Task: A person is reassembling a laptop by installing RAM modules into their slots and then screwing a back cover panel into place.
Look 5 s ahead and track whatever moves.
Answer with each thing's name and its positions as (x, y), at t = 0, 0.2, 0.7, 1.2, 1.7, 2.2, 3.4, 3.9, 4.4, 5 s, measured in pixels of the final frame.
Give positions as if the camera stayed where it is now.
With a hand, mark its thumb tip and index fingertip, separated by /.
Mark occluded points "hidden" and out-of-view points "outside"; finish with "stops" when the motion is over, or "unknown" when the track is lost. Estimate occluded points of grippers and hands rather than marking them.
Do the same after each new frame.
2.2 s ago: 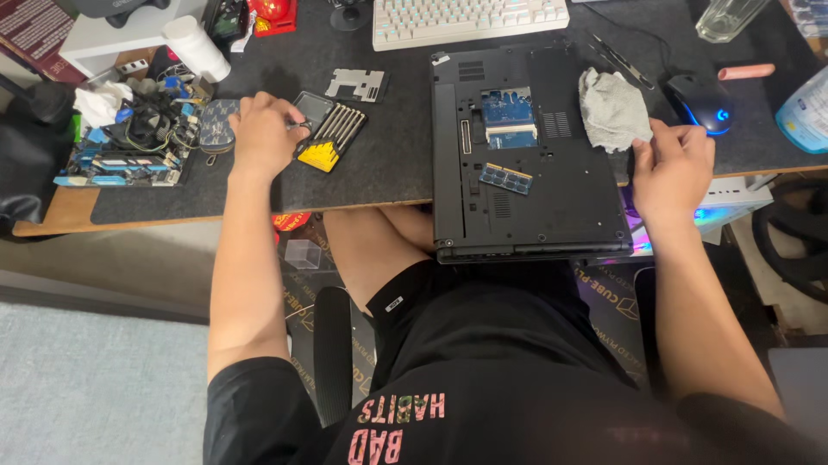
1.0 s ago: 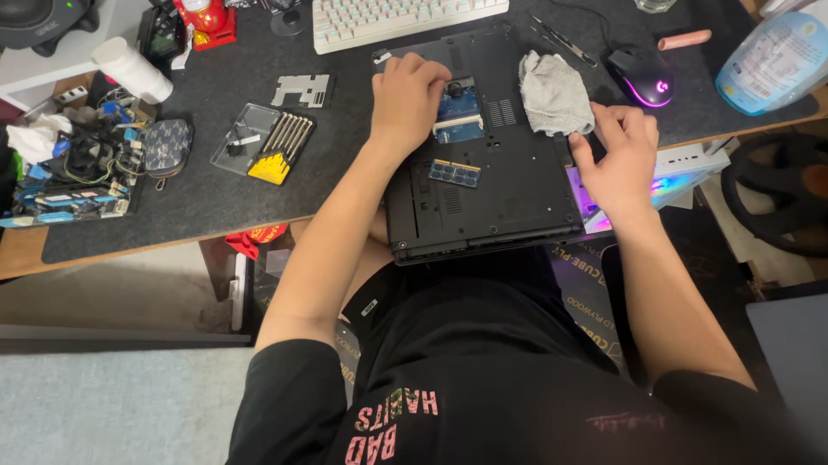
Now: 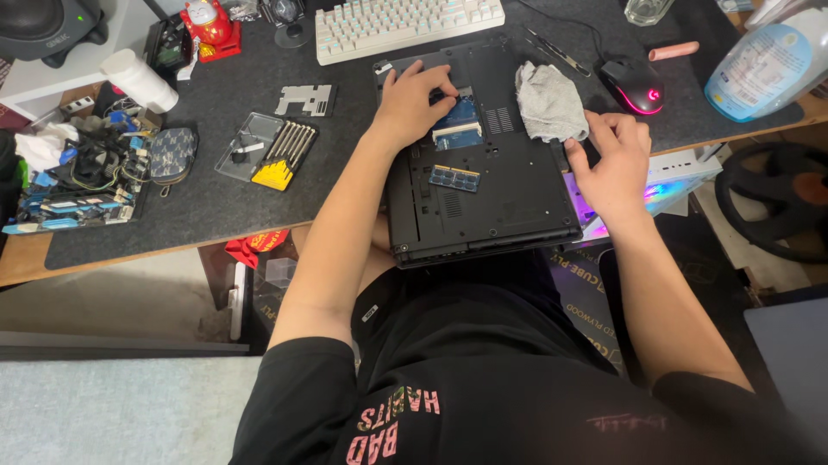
blue RAM module: (454, 178) (454, 178) (454, 178) (454, 178) (454, 178) (454, 178) (454, 178) (454, 178) (454, 178) (458, 200)
white and pink toothbrush: hidden hidden hidden hidden hidden (596, 138) (580, 101) (569, 148) (532, 171) (522, 212)
black laptop: (475, 150) (475, 150) (475, 150) (475, 150) (475, 150) (475, 150) (467, 153) (468, 155) (454, 156) (457, 158)
left hand: (451, 99)/(453, 105) (451, 98)/(445, 89) (454, 98)/(449, 84) (451, 97)/(446, 89) (450, 86)/(449, 86) (434, 96)/(442, 88) (374, 189)/(373, 139) (452, 278)/(421, 196) (422, 195)/(424, 167) (447, 204)/(450, 194)
right hand: (573, 140)/(583, 115) (573, 140)/(582, 115) (573, 141)/(581, 116) (574, 141)/(582, 115) (583, 140)/(581, 113) (586, 141)/(598, 103) (591, 151)/(584, 125) (582, 174)/(568, 162) (553, 188)/(543, 168) (545, 217)/(544, 201)

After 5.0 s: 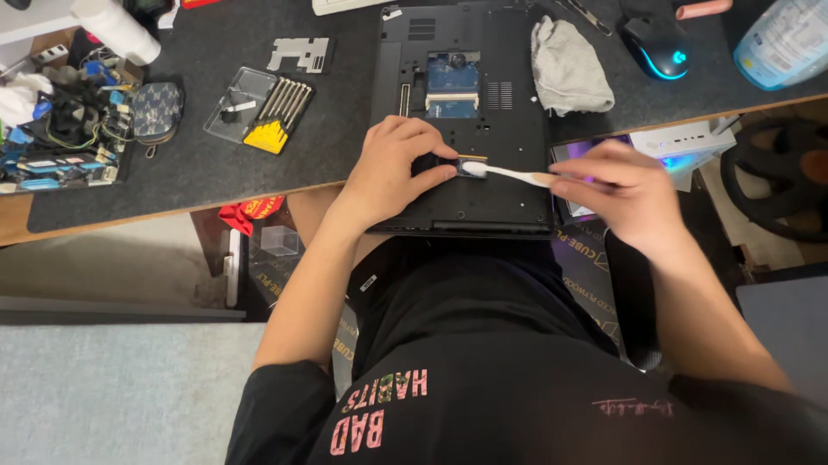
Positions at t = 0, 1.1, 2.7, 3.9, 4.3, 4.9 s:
blue RAM module: (464, 165) (464, 153) (471, 163) (476, 162) (474, 160) (482, 171)
white and pink toothbrush: (533, 178) (544, 154) (512, 56) (477, 39) stops
spray bottle with blue nozzle: (784, 43) (784, 43) (784, 43) hidden hidden (601, 207)
left hand: (452, 169)/(456, 159) (465, 174)/(445, 162) (478, 191)/(459, 129) (474, 188)/(471, 126) (474, 190)/(470, 128) (479, 193)/(481, 128)
right hand: (555, 185)/(556, 169) (569, 166)/(565, 150) (534, 81)/(527, 39) unknown

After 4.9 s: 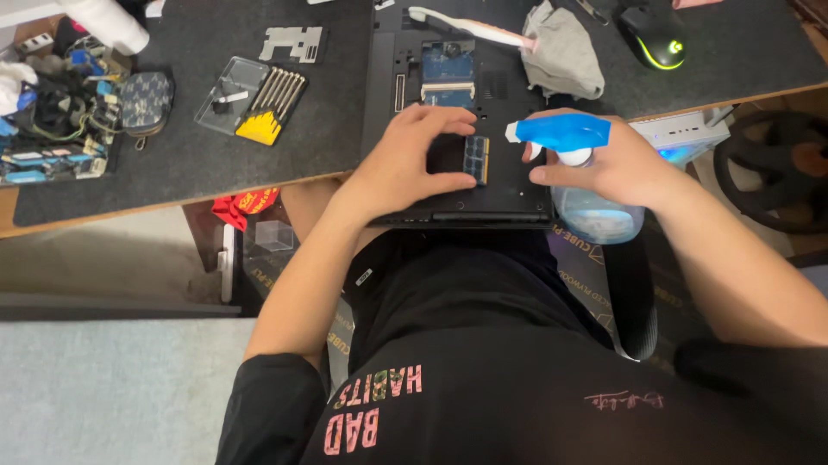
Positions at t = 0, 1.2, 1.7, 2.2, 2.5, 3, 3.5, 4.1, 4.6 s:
blue RAM module: (476, 160) (487, 151) (435, 156) (434, 159) (439, 155) stops
white and pink toothbrush: (474, 27) (474, 27) (474, 27) (474, 27) (469, 17) (491, 93) (485, 150) (474, 144) (490, 149)
spray bottle with blue nozzle: (595, 196) (636, 167) (701, 96) (758, 35) stops
left hand: (473, 183)/(475, 117) (484, 180)/(465, 126) (436, 184)/(417, 136) (439, 182)/(420, 141) (442, 178)/(423, 137) (440, 183)/(422, 143) stops
right hand: (533, 177)/(518, 135) (595, 132)/(612, 68) unknown

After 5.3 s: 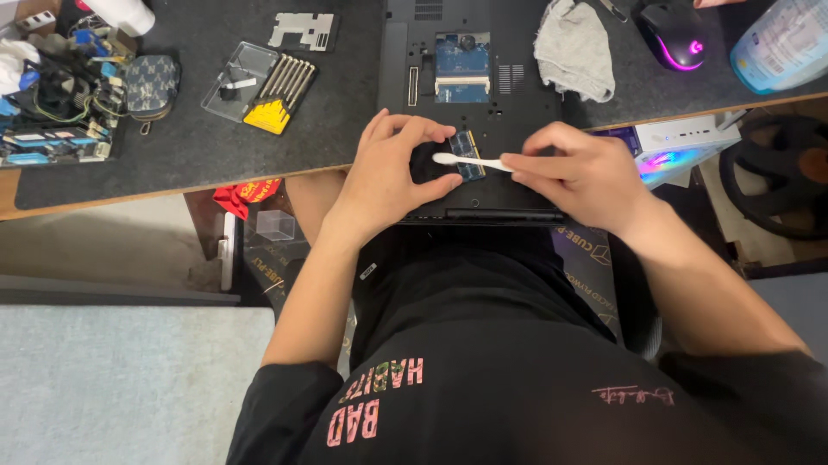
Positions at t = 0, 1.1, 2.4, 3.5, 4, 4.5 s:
blue RAM module: (467, 155) (478, 155) (505, 165) stops
white and pink toothbrush: (505, 164) (542, 160) (551, 185) (584, 189) (573, 170) (577, 153)
left hand: (455, 186)/(442, 145) (476, 181)/(481, 121) (487, 179)/(498, 138) (499, 184)/(505, 142) stops
right hand: (516, 167)/(507, 159) (546, 169)/(542, 160) (558, 191)/(552, 178) (590, 191)/(581, 178) (576, 174)/(570, 164) (585, 160)/(578, 151)

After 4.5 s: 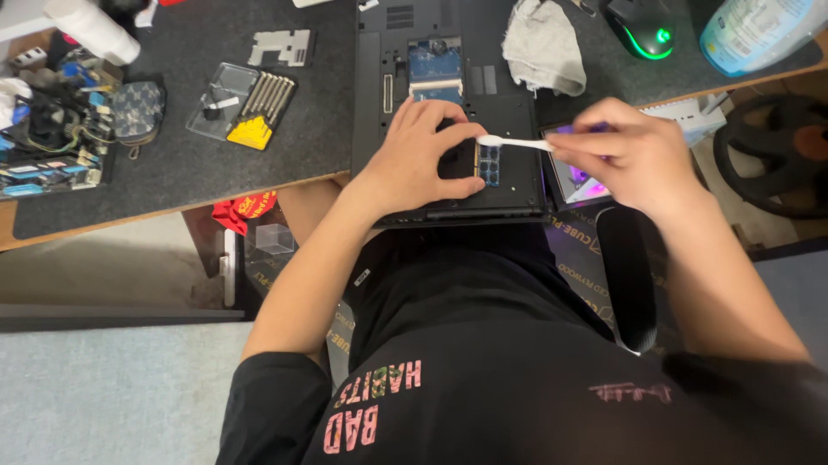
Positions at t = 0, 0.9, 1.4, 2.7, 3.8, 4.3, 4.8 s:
blue RAM module: (488, 161) (470, 153) stops
white and pink toothbrush: (546, 145) (486, 130) (489, 131) (487, 151) stops
black RGB computer mouse: (640, 26) (640, 26) (642, 21) (621, 23) (621, 23) (624, 24) (634, 22)
left hand: (480, 182)/(484, 138) (455, 164)/(454, 128) (456, 162)/(454, 122) (456, 160)/(453, 130) (449, 151)/(449, 140) stops
right hand: (565, 152)/(556, 143) (486, 122)/(489, 96) (618, 23)/outside (597, 29)/outside (599, 28)/outside (612, 28)/outside (618, 25)/outside

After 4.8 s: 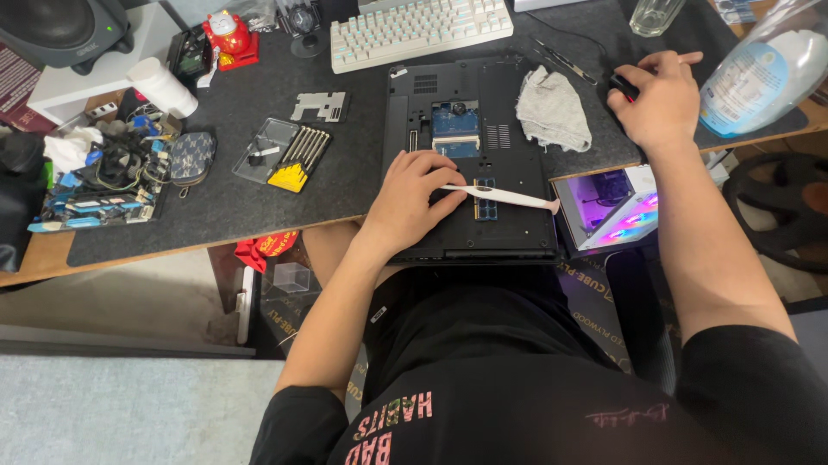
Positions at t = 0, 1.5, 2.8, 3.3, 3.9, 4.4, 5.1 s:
white and pink toothbrush: (502, 195) (553, 178) (545, 208) (534, 204) (530, 216) (537, 219) (545, 215)
left hand: (463, 192)/(465, 186) (477, 219)/(464, 148) (479, 216)/(480, 172) (478, 215)/(478, 178) (478, 216)/(478, 179) (478, 217)/(477, 181) (510, 215)/(492, 179)
right hand: (616, 90)/(619, 70) (558, 202)/(551, 167) (556, 205)/(539, 196) (550, 211)/(540, 203) (546, 219)/(534, 210) (551, 224)/(539, 216) (560, 224)/(549, 210)

